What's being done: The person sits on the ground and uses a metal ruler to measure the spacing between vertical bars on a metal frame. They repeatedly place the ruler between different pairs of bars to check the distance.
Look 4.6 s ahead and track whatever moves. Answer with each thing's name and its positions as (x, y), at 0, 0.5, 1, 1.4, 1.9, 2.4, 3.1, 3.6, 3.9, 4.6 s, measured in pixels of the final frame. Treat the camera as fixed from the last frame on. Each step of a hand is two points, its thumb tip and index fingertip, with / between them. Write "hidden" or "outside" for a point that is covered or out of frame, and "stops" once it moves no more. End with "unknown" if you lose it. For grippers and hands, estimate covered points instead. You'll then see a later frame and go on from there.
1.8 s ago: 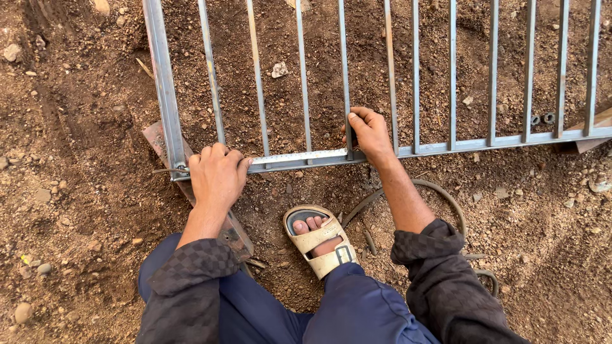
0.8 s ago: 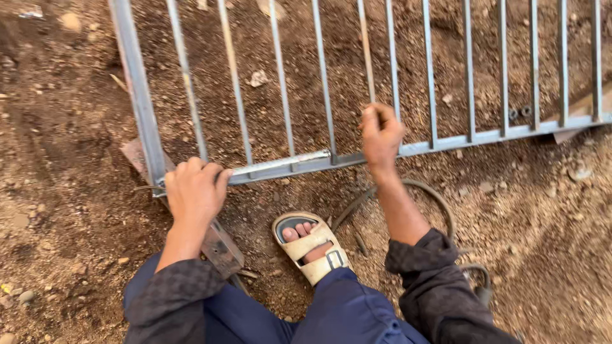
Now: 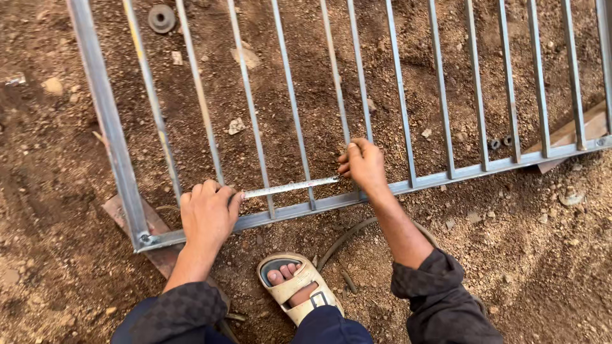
tape measure with extended white blade: (274, 190) (278, 189) (288, 192) (289, 192) (289, 193) (289, 191) (298, 187) (323, 188) (324, 191) (335, 186)
thin steel bar with rusty patch: (338, 91) (338, 93) (336, 101) (336, 105) (336, 106) (351, 79) stops
thin steel bar: (363, 93) (363, 93) (363, 93) (363, 93) (363, 93) (363, 93) (363, 93) (391, 75) (397, 79) (388, 92)
thin steel bar: (401, 93) (401, 93) (401, 93) (401, 93) (401, 93) (401, 93) (414, 68) (417, 81) stops
left hand: (241, 196)/(232, 192) (244, 194)/(237, 192) (255, 200)/(246, 200) (255, 200)/(247, 198) (255, 200)/(247, 199) (254, 199)/(245, 197) (262, 197)/(254, 195) (287, 197)/(280, 194) (290, 200)/(281, 198) (303, 193)/(295, 192)
right hand: (351, 146)/(347, 144) (345, 153)/(344, 144) (347, 151)/(345, 138) (347, 150)/(346, 136) (347, 150)/(345, 138) (375, 143)/(371, 139) (389, 143)/(393, 140) (397, 138)/(394, 131) (399, 139)/(399, 126) (395, 141)/(392, 129)

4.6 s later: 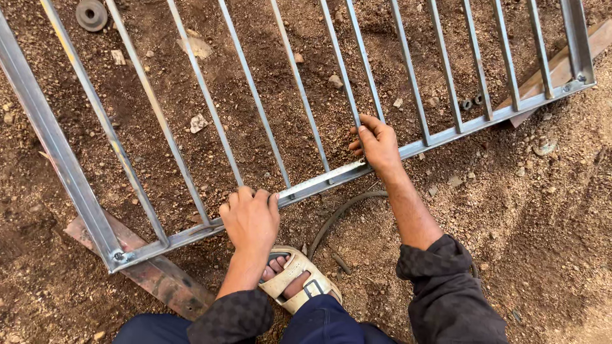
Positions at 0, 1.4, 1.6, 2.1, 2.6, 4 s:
tape measure with extended white blade: (308, 184) (314, 182) (312, 180) (321, 183) (321, 185) (343, 181)
thin steel bar: (345, 83) (353, 50) stops
thin steel bar: (371, 79) (368, 67) (375, 50) (383, 44) (397, 43) (386, 81)
left hand: (275, 196)/(267, 197) (278, 195)/(270, 192) (279, 192)/(271, 192) (285, 193)/(277, 194) (286, 194)/(277, 193) (311, 191)/(300, 193)
right hand: (362, 129)/(357, 116) (371, 127)/(384, 119) (389, 121)/(385, 124) (386, 117)/(393, 116) (400, 112)/(399, 113) (390, 115)/(386, 118)

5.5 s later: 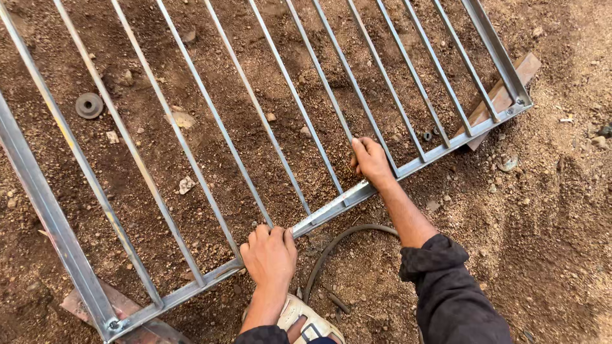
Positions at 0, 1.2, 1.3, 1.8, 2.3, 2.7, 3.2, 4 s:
thin steel bar: (330, 94) (341, 109) (344, 117) (344, 128) (345, 130) stops

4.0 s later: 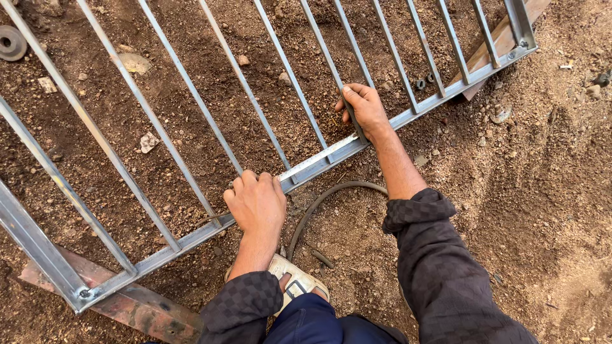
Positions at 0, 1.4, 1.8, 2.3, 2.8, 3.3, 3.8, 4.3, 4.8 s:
tape measure with extended white blade: (306, 163) (277, 169) (280, 172) (269, 198) (260, 183) (219, 139) (204, 141) (219, 145) (264, 138)
thin steel bar: (334, 72) (340, 61) stops
thin steel bar: (363, 64) (363, 64) (363, 64) (363, 64) (363, 64) (363, 64) (363, 64) (363, 64) (302, 15)
left hand: (276, 180)/(265, 182) (241, 191)/(234, 191) (238, 189)/(230, 188) (236, 215)/(228, 215) (222, 196)/(214, 200) (185, 160)/(175, 161) (170, 160)/(163, 167) (192, 168)/(180, 175) (232, 158)/(216, 162)
right hand: (346, 89)/(338, 91) (307, 177)/(311, 121) (295, 175)/(306, 114) (284, 195)/(290, 134) (281, 188)/(289, 130) (300, 174)/(281, 119) (374, 98)/(382, 77) (344, 99)/(349, 90) (332, 93)/(332, 93)

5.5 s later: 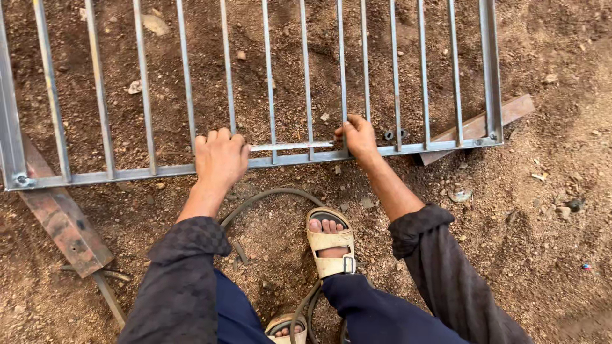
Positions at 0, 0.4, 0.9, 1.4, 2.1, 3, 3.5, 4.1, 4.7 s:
tape measure with extended white blade: (277, 147) (284, 149) (285, 148) (285, 148) (284, 148) (284, 146) (282, 146) (290, 145) (287, 86)
thin steel bar: (342, 77) (338, 77) (338, 81) (338, 82) (340, 83) (338, 88) (343, 74) (343, 74) (351, 29)
left hand: (248, 147)/(238, 145) (252, 149)/(244, 148) (254, 150)/(247, 148) (253, 148)/(246, 148) (255, 149)/(247, 148) (252, 147)/(245, 147) (253, 147)/(246, 145) (256, 152)/(249, 151) (279, 117)/(282, 119)
right hand: (346, 125)/(346, 117) (338, 126)/(347, 114) (340, 124)/(343, 120) (342, 125)/(344, 110) (343, 124)/(343, 111) (343, 124)/(345, 108) (361, 115)/(357, 108) (399, 122)/(402, 114) (339, 128)/(351, 118)

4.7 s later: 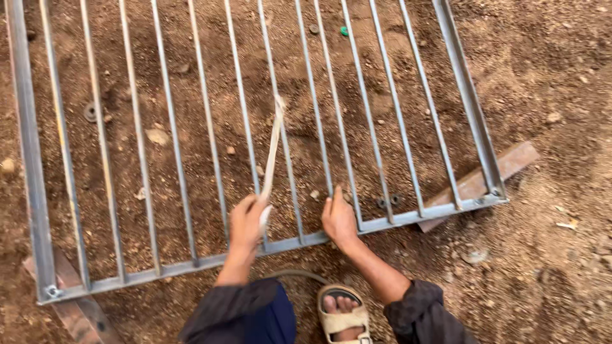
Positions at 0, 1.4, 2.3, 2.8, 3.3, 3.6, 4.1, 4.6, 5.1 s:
tape measure with extended white blade: (270, 172) (349, 125) (348, 132) (345, 126) (284, 199) (267, 224) stops
thin steel bar: (317, 117) (318, 115) (315, 119) (313, 120) (321, 149) (316, 156) (317, 160) stops
left hand: (265, 201)/(270, 201) (338, 145)/(338, 153) (337, 150)/(336, 158) (334, 148)/(336, 154) (251, 204)/(247, 204) (237, 229)/(233, 228) (241, 230)/(238, 230) stops
right hand: (328, 198)/(340, 185) (326, 203)/(336, 191) (326, 207)/(337, 193) (326, 207)/(336, 193) (334, 189)/(332, 181) (328, 190)/(327, 176) stops

